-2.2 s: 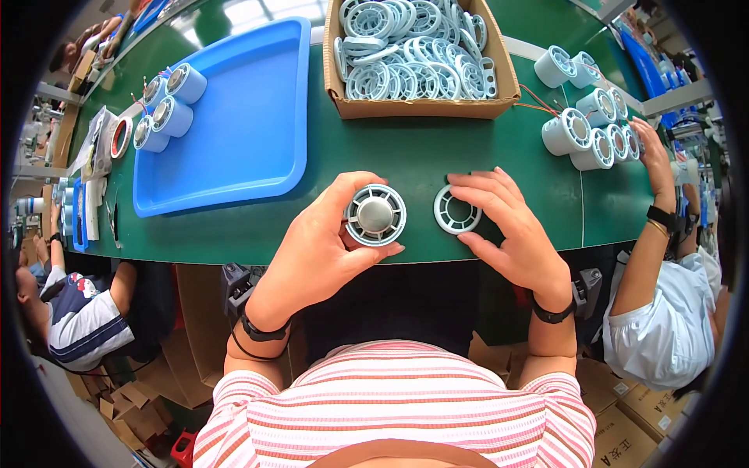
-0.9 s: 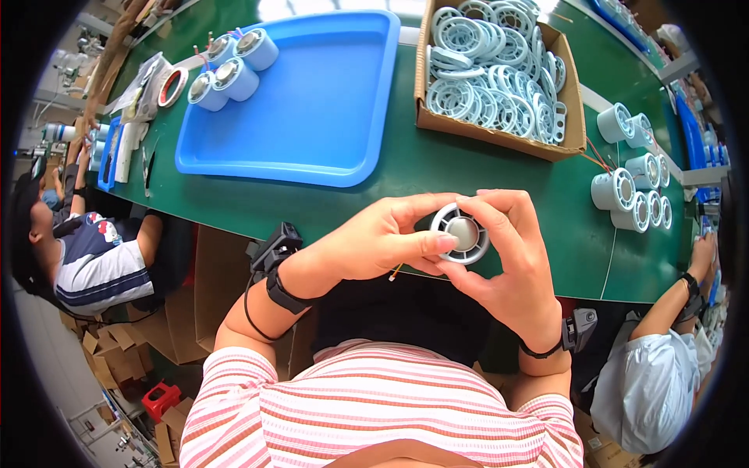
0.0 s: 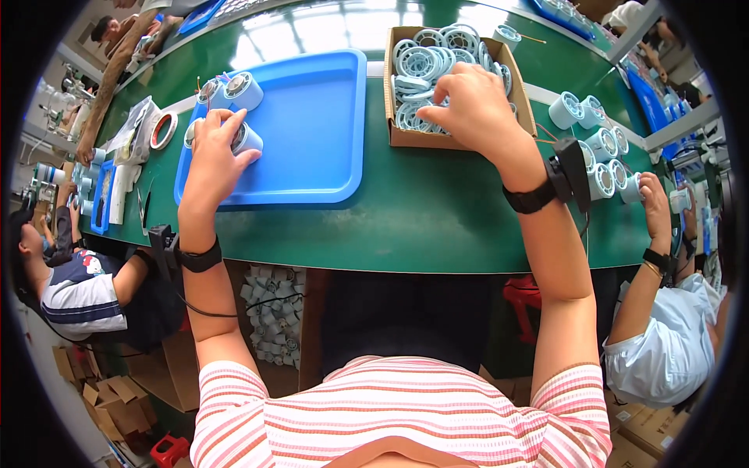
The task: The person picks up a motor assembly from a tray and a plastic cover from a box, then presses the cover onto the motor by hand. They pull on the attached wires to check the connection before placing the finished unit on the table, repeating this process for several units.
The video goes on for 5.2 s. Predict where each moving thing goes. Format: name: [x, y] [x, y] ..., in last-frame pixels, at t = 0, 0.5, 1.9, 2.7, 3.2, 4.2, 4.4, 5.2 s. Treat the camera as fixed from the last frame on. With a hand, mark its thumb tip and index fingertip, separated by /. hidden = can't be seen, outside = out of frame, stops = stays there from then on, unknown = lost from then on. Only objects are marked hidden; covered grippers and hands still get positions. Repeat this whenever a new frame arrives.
light blue motor assembly: [243, 140] [256, 136] [443, 229] [444, 234] [497, 193] hidden hidden [572, 168]
round spoked plastic cover: hidden [473, 123] [445, 222] [446, 230] [505, 189] hidden hidden [580, 164]
light blue motor assembly: [243, 90] [243, 90] [243, 90] [243, 90] [243, 90] [280, 88] [359, 160] [417, 232]
round spoked plastic cover: hidden hidden hidden hidden hidden hidden [464, 93] [484, 210]
left hand: [245, 158]/[243, 112] [264, 161]/[254, 108] [439, 262]/[447, 209] [437, 238]/[447, 218] [339, 150]/[341, 130] [277, 116]/[289, 62] [339, 192]/[353, 121] [424, 265]/[430, 204]
right hand: [434, 99]/[444, 95] [488, 134]/[486, 115] [449, 263]/[444, 199] [453, 273]/[440, 214] [499, 219]/[494, 173] [465, 112]/[466, 104] [472, 108]/[470, 99] [483, 243]/[482, 193]

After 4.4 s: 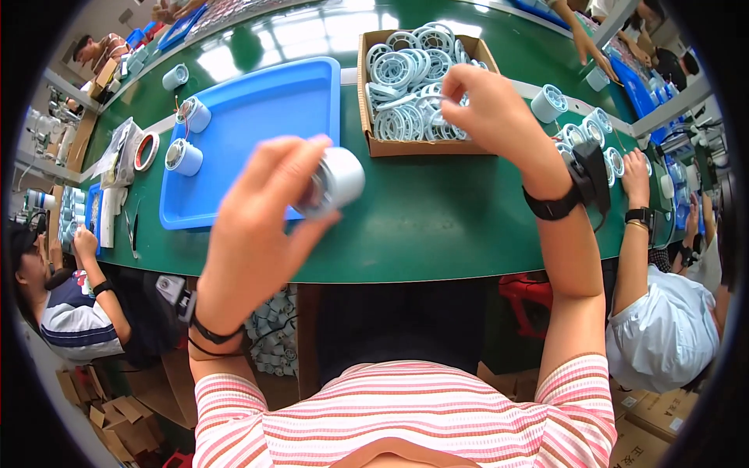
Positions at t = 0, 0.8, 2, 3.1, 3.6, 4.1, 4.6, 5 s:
light blue motor assembly: [330, 180] [397, 241] [430, 244] [483, 191] [547, 161] [574, 166] stops
round spoked plastic cover: [438, 96] [463, 215] [430, 242] [491, 187] [555, 157] [582, 162] stops
light blue motor assembly: [183, 158] [183, 158] [183, 158] [183, 158] [202, 167] [234, 173] [269, 164] [267, 166]
left hand: [316, 209]/[322, 140] [407, 271]/[409, 209] [423, 269]/[431, 217] [285, 162]/[273, 142] [202, 187]/[202, 144] [232, 194]/[226, 146] [288, 185]/[269, 139] [291, 185]/[271, 140]
right hand: [448, 107]/[446, 98] [466, 244]/[462, 195] [423, 276]/[432, 216] [477, 213]/[472, 171] [540, 175]/[552, 140] [564, 172]/[580, 145] [416, 66]/[416, 59] [408, 50]/[411, 43]

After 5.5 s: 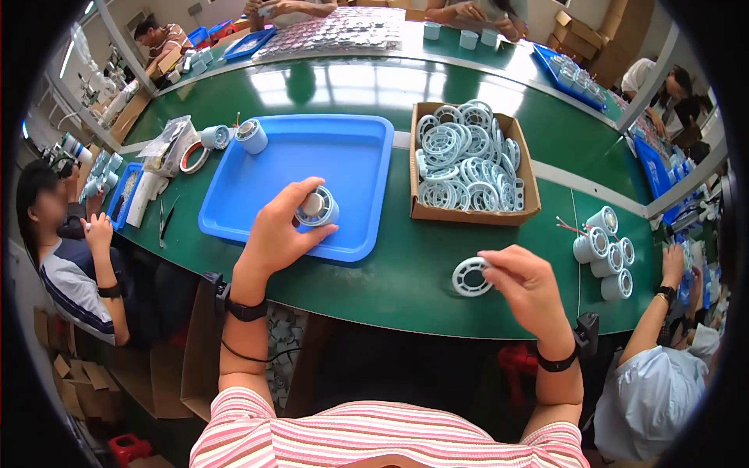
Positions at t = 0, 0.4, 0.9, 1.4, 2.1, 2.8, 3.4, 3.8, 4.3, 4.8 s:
light blue motor assembly: [316, 207] [424, 292] [444, 293] [444, 297] [511, 261] [536, 255] [560, 249] stops
round spoked plastic cover: [473, 276] [470, 284] [445, 293] [445, 299] [521, 259] [546, 253] [570, 247] stops
light blue motor assembly: [252, 136] [252, 136] [252, 136] [252, 136] [252, 136] [287, 167] [419, 287] [424, 283] [448, 290] [449, 294]
round spoked plastic cover: hidden hidden hidden hidden hidden [474, 168] [489, 240] [469, 283] [448, 290] [448, 298]
left hand: [330, 227]/[321, 178] [420, 313]/[437, 268] [439, 319]/[450, 268] [435, 321]/[456, 279] [322, 180]/[325, 163] [286, 183]/[285, 145] [427, 303]/[424, 261] [425, 311]/[425, 257] [441, 317]/[450, 267] [443, 314]/[458, 271]
right hand: [490, 272]/[487, 255] [468, 303]/[482, 264] [446, 320]/[464, 252] [451, 326]/[452, 271] [506, 282]/[512, 243] [477, 169]/[476, 162] [502, 256]/[501, 249] [471, 304]/[476, 280] [441, 319]/[456, 258] [444, 326]/[452, 269]

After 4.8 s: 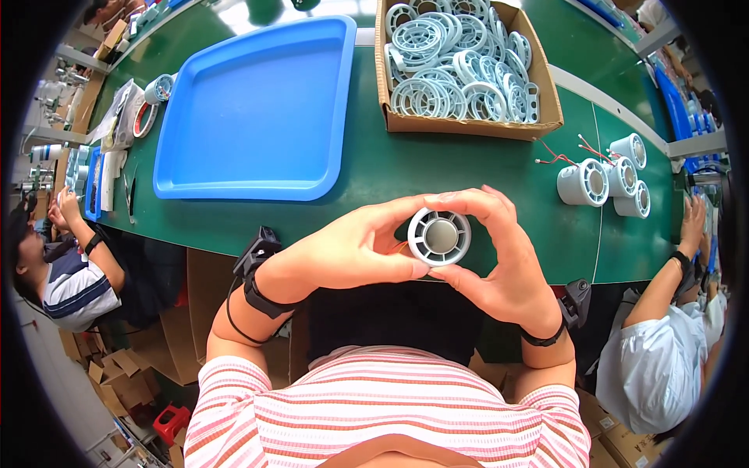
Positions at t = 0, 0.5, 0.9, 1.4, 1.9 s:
light blue motor assembly: [439, 236] [441, 231] [436, 238] [450, 229] [585, 172]
round spoked plastic cover: [440, 236] [438, 228] [437, 232] [454, 221] [591, 166]
left hand: [434, 259]/[453, 199] [428, 231]/[442, 196] [431, 230]/[445, 197] [429, 230]/[430, 188] [407, 244]/[413, 235]
right hand: [437, 271]/[443, 200] [427, 263]/[434, 198] [425, 264]/[432, 196] [447, 234]/[449, 189] [574, 180]/[592, 144]

